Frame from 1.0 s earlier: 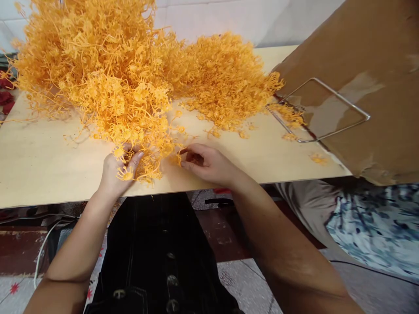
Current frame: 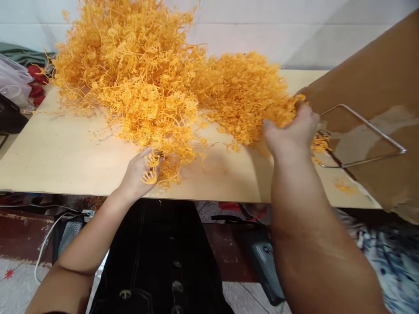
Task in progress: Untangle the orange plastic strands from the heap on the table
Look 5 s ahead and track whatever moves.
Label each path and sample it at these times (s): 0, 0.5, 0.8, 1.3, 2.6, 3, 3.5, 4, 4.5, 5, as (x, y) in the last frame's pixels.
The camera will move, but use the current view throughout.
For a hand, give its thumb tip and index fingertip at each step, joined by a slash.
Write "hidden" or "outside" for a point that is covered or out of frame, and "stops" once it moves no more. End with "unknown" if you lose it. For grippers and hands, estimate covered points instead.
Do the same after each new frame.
tangled clump of orange plastic strands: (169, 164) (166, 172) (168, 169) (168, 168) (163, 171) (168, 167) stops
orange plastic strand: hidden (170, 149) (197, 137) hidden hidden hidden hidden hidden hidden hidden
orange plastic strand: hidden hidden hidden hidden (179, 140) (184, 132) (183, 127) (175, 135) (222, 106) (197, 132)
left hand: (162, 160)/(164, 160) (166, 160)/(164, 168) (166, 162)/(162, 171) (162, 157)/(159, 168) (158, 159)/(152, 172) (162, 164)/(155, 176) (162, 162)/(155, 175) (164, 164)/(156, 175) (161, 163)/(155, 175) (162, 164)/(160, 177)
right hand: (262, 122)/(281, 107) (167, 152)/(173, 158) (210, 119)/(216, 129) unknown

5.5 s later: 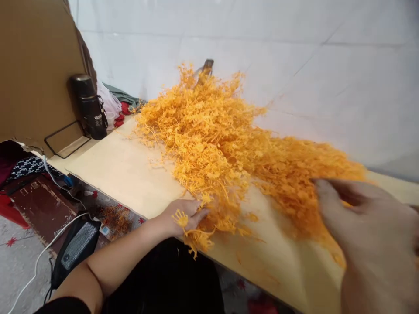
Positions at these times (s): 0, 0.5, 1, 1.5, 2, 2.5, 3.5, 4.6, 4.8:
tangled clump of orange plastic strands: (215, 214) (210, 220) (208, 224) (218, 215) (221, 212) (216, 214) (195, 219) (192, 215) (191, 214)
orange plastic strand: hidden (215, 197) (214, 196) (231, 184) (385, 212) (384, 218) hidden hidden hidden
left hand: (210, 210)/(205, 214) (213, 207)/(204, 212) (210, 206)/(203, 212) (221, 201)/(213, 208) (215, 200)/(211, 202) (208, 197)/(200, 191) (197, 210)/(179, 217) (181, 197)/(168, 207) (183, 200)/(170, 209)
right hand: (297, 185)/(291, 187) (212, 203)/(219, 199) (208, 200)/(207, 194) (234, 174)/(233, 182) (355, 197)/(352, 195) (347, 205)/(348, 203) (197, 206)/(205, 219) (175, 212)/(188, 216) (179, 205)/(185, 213)

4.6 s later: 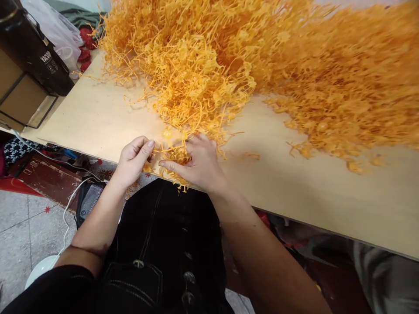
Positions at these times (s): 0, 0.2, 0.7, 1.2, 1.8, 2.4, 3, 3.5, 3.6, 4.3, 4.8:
tangled clump of orange plastic strands: (177, 159) (176, 158) (178, 157) (178, 158) (173, 152) (170, 148) (163, 157) (171, 153) (175, 153) (185, 163) (187, 166)
small bunch of orange plastic strands: (152, 152) (156, 151) (96, 158) (145, 164) (140, 170) (141, 167) (139, 189) (22, 208) (97, 174) (149, 125) (129, 126)
left hand: (158, 141)/(149, 156) (161, 143)/(152, 158) (97, 154)/(103, 164) (158, 172)/(148, 161) (146, 162)/(131, 178) (149, 158)/(131, 178) (145, 188)/(125, 201) (53, 190)/(67, 188) (98, 166)/(107, 160) (155, 116)/(147, 131) (135, 123)/(139, 123)
right hand: (160, 160)/(176, 161) (165, 152)/(174, 158) (176, 141)/(181, 153) (175, 141)/(180, 153) (172, 144)/(173, 149) (169, 142)/(166, 149) (167, 145)/(163, 152) (170, 147)/(171, 147) (171, 149)/(173, 146) (184, 152)/(182, 158) (181, 157)/(184, 160)

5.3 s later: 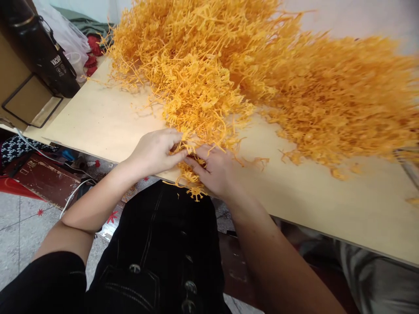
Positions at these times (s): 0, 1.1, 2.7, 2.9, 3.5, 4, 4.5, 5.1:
tangled clump of orange plastic strands: (191, 169) (204, 149) (220, 161) (219, 157) (227, 168) (229, 168) (210, 170) (199, 171)
small bunch of orange plastic strands: (175, 147) (179, 139) outside hidden hidden hidden hidden hidden
left hand: (191, 152)/(181, 153) (204, 136)/(193, 143) (362, 62)/(399, 67) (367, 84)/outside (218, 156)/(213, 141) (205, 146)/(203, 149) (187, 137)/(187, 139) (183, 141)/(177, 144)
right hand: (185, 158)/(187, 161) (179, 154)/(184, 158) (169, 174)/(166, 172) (173, 175)/(175, 177) (310, 161)/(272, 178) (405, 182)/(293, 177) (214, 178)/(227, 187) (224, 198)/(233, 169)

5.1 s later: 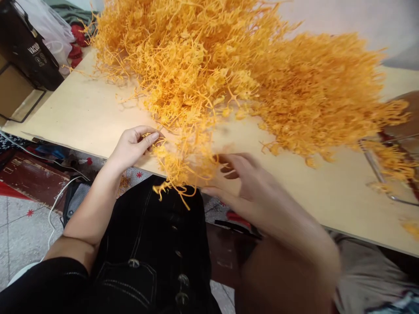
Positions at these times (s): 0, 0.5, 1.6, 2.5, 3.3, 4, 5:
tangled clump of orange plastic strands: (182, 164) (182, 171) (191, 170) (197, 150) (176, 162) (186, 166) (193, 171)
small bunch of orange plastic strands: hidden hidden hidden hidden (170, 132) (159, 132) (91, 90)
left hand: (165, 134)/(161, 137) (176, 134)/(174, 144) (194, 147)/(179, 156) (155, 114)/(153, 136) (172, 119)/(174, 130) (171, 129)/(168, 133) (112, 82)/(116, 96)
right hand: (204, 188)/(213, 161) (175, 152)/(174, 159) (190, 143)/(191, 151) (254, 120)/(248, 144) (175, 154)/(194, 163) (186, 160)/(200, 168) (189, 163)/(204, 173)

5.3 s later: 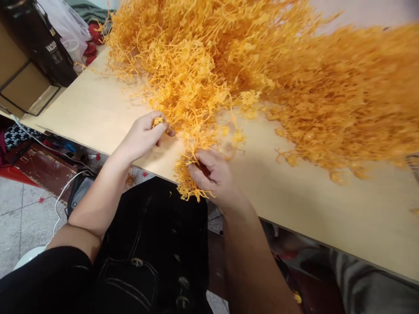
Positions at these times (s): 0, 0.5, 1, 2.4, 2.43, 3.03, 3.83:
tangled clump of orange plastic strands: (191, 173) (191, 174) (191, 173) (200, 184) (200, 181) (216, 170) (210, 167)
small bunch of orange plastic strands: (158, 122) (171, 137) (175, 139) hidden hidden hidden hidden
left hand: (166, 126)/(168, 125) (185, 143)/(180, 143) (197, 139)/(184, 146) (211, 120)/(212, 116) (211, 120)/(212, 116) (212, 170)/(212, 149) (214, 150)/(203, 154)
right hand: (189, 166)/(203, 175) (192, 166)/(200, 176) (178, 159)/(184, 157) (193, 154)/(194, 162) (194, 153)/(194, 162) (224, 138)/(207, 139) (223, 140)/(214, 153)

